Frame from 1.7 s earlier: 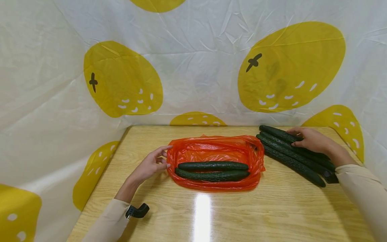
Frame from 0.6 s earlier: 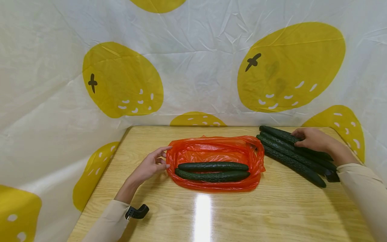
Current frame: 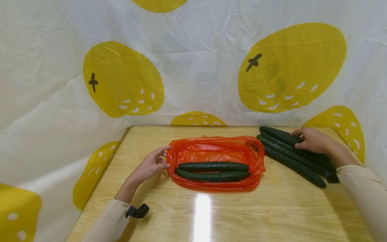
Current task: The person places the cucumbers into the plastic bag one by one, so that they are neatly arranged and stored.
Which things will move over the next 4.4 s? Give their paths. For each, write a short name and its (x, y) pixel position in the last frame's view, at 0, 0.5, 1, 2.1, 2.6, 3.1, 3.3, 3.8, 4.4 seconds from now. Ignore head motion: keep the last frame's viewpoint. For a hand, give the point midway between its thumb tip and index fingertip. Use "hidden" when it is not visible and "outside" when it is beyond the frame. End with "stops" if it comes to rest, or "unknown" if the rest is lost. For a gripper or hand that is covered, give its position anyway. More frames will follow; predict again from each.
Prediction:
bumpy tapered green cucumber: (296, 143) (296, 142) (293, 141) (269, 140) (255, 140) (243, 141) (238, 143) (227, 144) (217, 146)
right hand: (297, 141) (297, 141) (294, 142) (273, 140) (258, 141) (246, 143) (241, 144) (231, 146) (219, 147)

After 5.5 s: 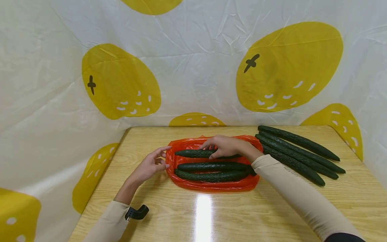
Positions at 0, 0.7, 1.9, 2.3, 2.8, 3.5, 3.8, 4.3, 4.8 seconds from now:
right hand: (208, 155) (215, 156) (230, 152) (244, 145) (262, 138) (281, 136) (288, 134) (292, 134) (295, 135)

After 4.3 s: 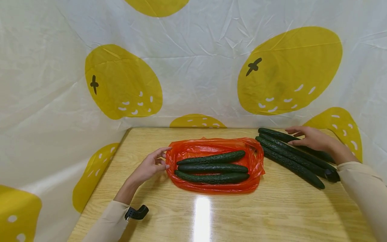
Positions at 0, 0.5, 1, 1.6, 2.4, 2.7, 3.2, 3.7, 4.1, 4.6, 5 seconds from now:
curved dark green cucumber: (300, 143) (300, 143) (300, 143) (300, 143) (300, 142) (300, 141) (296, 140) (286, 139) (272, 138) (256, 138) (246, 139)
right hand: (292, 137) (295, 138) (296, 140) (296, 140) (297, 141) (297, 140) (292, 140) (281, 138) (268, 138) (253, 139) (244, 140)

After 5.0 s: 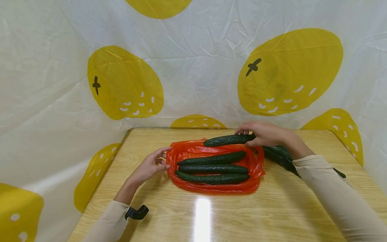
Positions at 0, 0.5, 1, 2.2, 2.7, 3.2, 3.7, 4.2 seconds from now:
curved dark green cucumber: (246, 139) (233, 142) (222, 145) (209, 146) stops
right hand: (244, 141) (233, 144) (222, 148) (208, 149) (210, 151) (212, 150) (220, 148) (226, 147)

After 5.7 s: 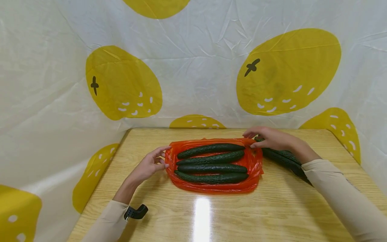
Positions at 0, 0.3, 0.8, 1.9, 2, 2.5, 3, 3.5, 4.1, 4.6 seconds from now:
right hand: (251, 142) (257, 140) (269, 142) (288, 144) (288, 144) (291, 146) (292, 147) (293, 146) (295, 150) (295, 150)

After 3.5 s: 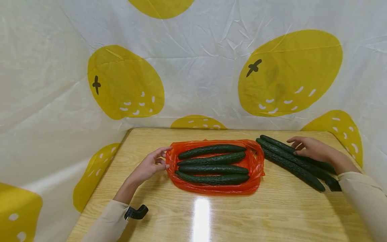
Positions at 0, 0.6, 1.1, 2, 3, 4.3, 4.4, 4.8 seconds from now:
long smoother green cucumber: (304, 155) (304, 155) (304, 153) (292, 147) (268, 148) (238, 158) (236, 158) (229, 160)
right hand: (294, 148) (297, 151) (297, 152) (288, 147) (264, 149) (236, 160) (234, 160) (227, 163)

